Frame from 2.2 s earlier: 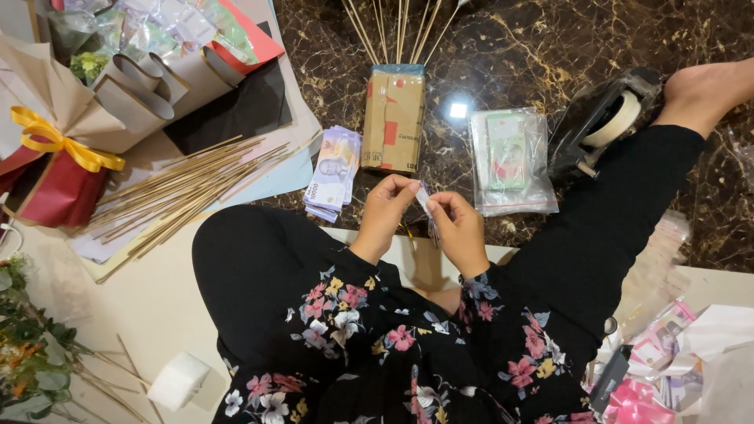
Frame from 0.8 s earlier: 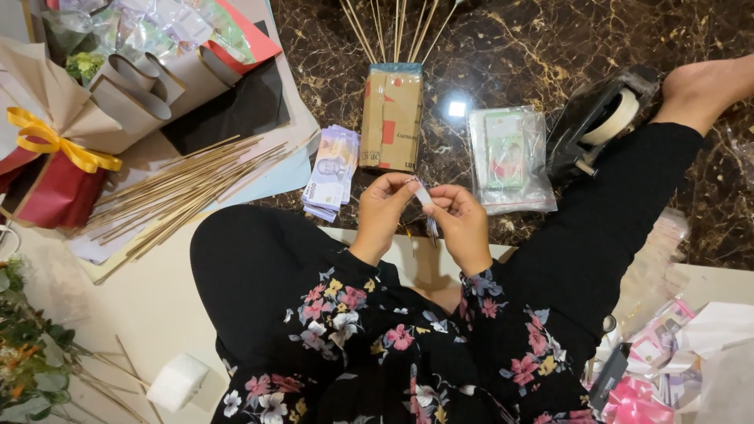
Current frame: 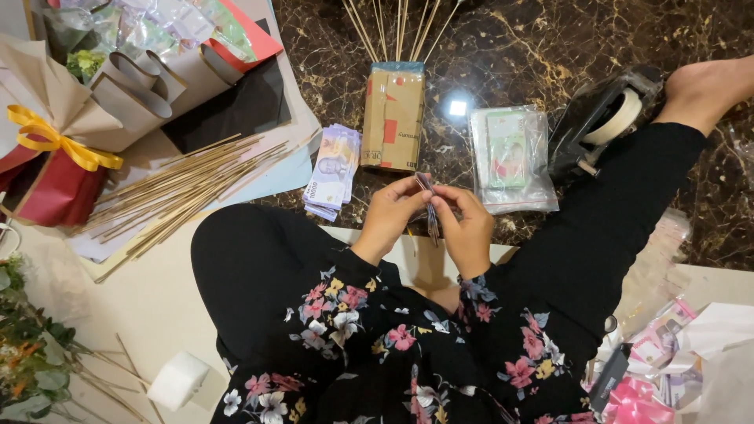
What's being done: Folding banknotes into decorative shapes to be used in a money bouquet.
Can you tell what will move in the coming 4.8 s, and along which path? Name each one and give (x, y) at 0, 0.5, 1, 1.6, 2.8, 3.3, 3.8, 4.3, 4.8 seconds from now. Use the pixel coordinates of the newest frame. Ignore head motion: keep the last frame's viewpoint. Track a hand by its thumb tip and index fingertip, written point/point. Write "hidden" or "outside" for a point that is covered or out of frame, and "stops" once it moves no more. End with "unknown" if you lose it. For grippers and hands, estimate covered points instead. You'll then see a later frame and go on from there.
pleated purple banknote: (425, 187) (424, 189) (433, 199) (436, 198) (434, 199) (437, 202) (433, 198) (439, 193) (430, 194)
left hand: (432, 194)/(427, 177) (426, 203)/(427, 172) (431, 207)/(434, 195) (435, 207)/(432, 197) (432, 205)/(429, 191) (436, 205)/(425, 194) (421, 198)/(413, 183) (428, 201)/(423, 190) (432, 200)/(429, 189)
right hand: (433, 200)/(434, 190) (435, 200)/(436, 194) (441, 204)/(442, 198) (439, 205)/(442, 199) (440, 201)/(443, 196) (440, 201)/(446, 193) (446, 197)/(457, 189) (445, 193)/(452, 182) (435, 200)/(440, 193)

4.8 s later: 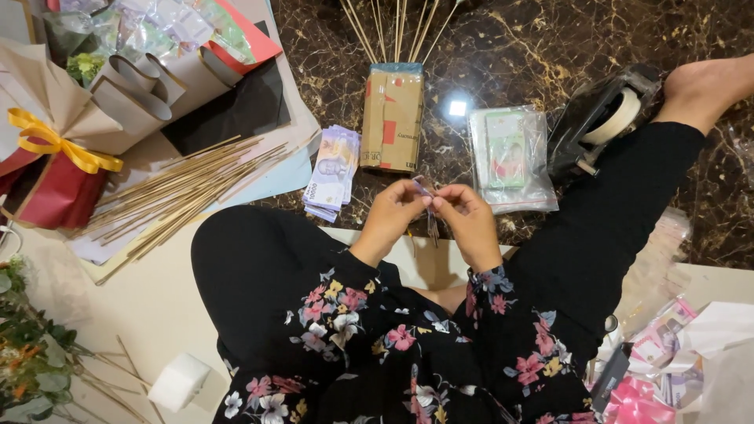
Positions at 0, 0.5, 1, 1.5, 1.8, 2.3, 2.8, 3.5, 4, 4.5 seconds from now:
left hand: (429, 200)/(426, 190) (426, 204)/(434, 192) (427, 203)/(431, 192) (431, 205)/(433, 197) (432, 204)/(434, 192) (430, 203)/(432, 195) (430, 206)/(431, 194) (429, 201)/(427, 195) (417, 195)/(415, 184) (412, 191)/(417, 181)

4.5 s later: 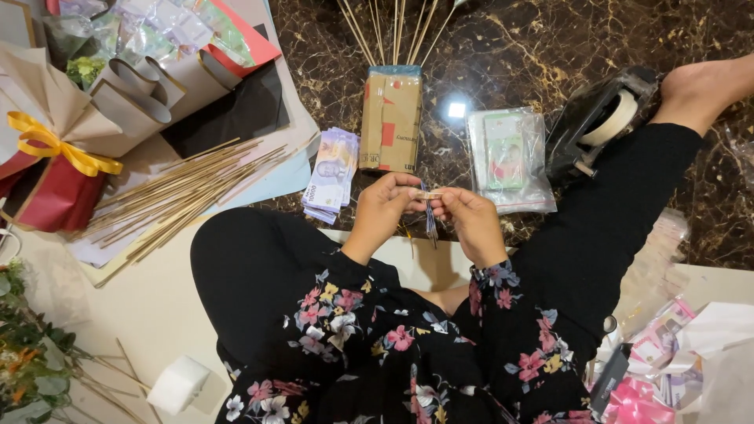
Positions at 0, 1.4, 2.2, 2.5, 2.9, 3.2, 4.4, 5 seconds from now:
left hand: (412, 192)/(417, 181) (422, 203)/(424, 192) (416, 201)/(417, 197) (405, 193)/(408, 190) (412, 196)/(411, 192) (421, 197)/(417, 191) (428, 201)/(428, 193) (424, 200)/(427, 194)
right hand: (445, 193)/(437, 190) (431, 209)/(429, 197) (431, 210)/(435, 207) (443, 201)/(445, 200) (441, 203)/(450, 198) (439, 203)/(445, 185) (430, 205)/(438, 195) (429, 211)/(434, 193)

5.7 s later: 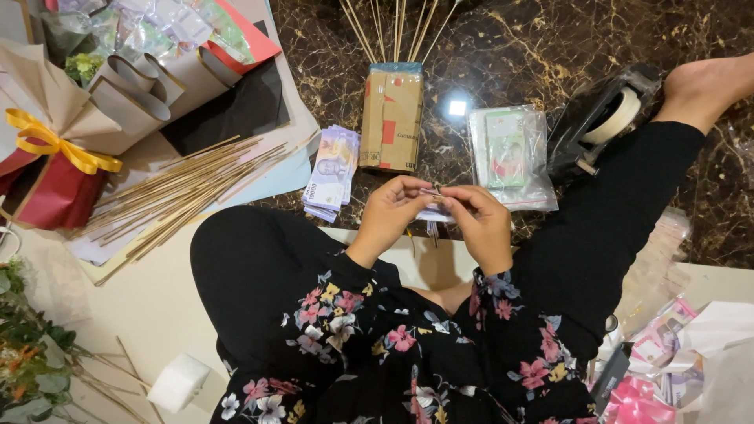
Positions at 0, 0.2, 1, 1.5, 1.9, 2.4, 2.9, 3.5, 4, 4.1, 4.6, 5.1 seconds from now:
left hand: (435, 199)/(433, 182) (435, 205)/(434, 192) (430, 202)/(431, 186) (429, 202)/(430, 191) (432, 201)/(432, 183) (432, 206)/(432, 192) (430, 208)/(434, 199) (431, 210)/(430, 199) (437, 211)/(435, 194) (432, 208)/(433, 195) (433, 207)/(434, 196) (434, 210)/(436, 200)

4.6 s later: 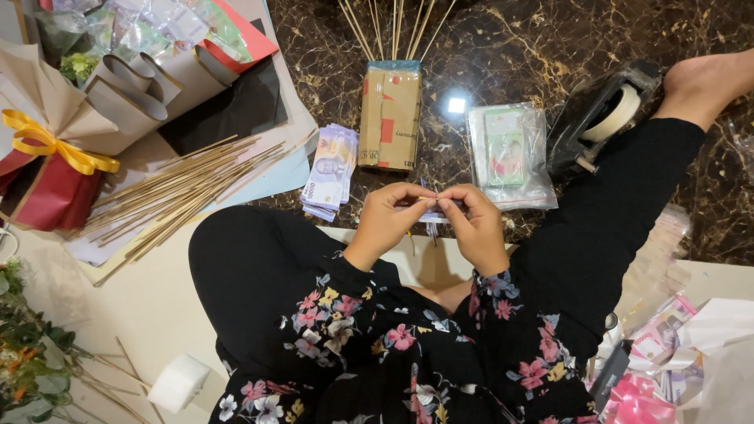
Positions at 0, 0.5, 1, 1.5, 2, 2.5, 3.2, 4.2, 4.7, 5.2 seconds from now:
left hand: (431, 206)/(432, 195) (432, 209)/(434, 199) (434, 212)/(436, 205) (437, 209)/(436, 205) (434, 209)/(437, 199) (430, 210)/(431, 201) (417, 199)/(423, 196) (429, 210)/(432, 195) stops

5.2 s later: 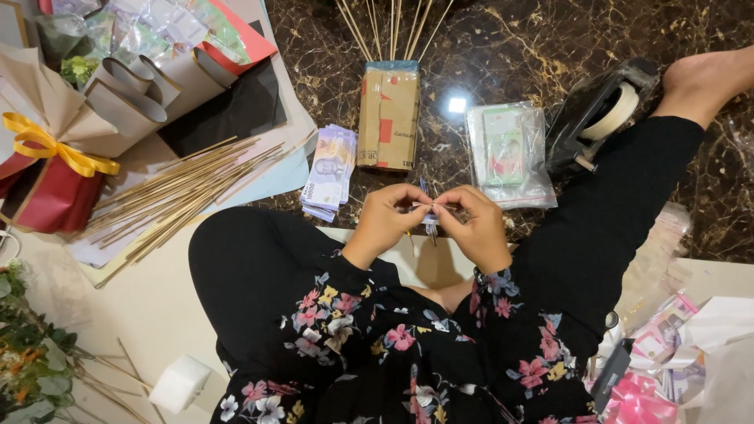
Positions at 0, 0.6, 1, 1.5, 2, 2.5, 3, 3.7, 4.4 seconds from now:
left hand: (428, 212)/(429, 201) (419, 207)/(425, 197) (418, 206)/(425, 196) (423, 208)/(426, 186) (432, 204)/(432, 189) (431, 206)/(432, 198) (431, 205)/(430, 202) (418, 200)/(427, 190) (427, 214)/(430, 192)
right hand: (435, 209)/(437, 205) (443, 209)/(447, 204) (438, 210)/(436, 198) (441, 206)/(435, 203) (436, 208)/(439, 193) (437, 205)/(438, 199) (438, 205)/(442, 202) (450, 201)/(442, 192) (435, 213)/(436, 196)

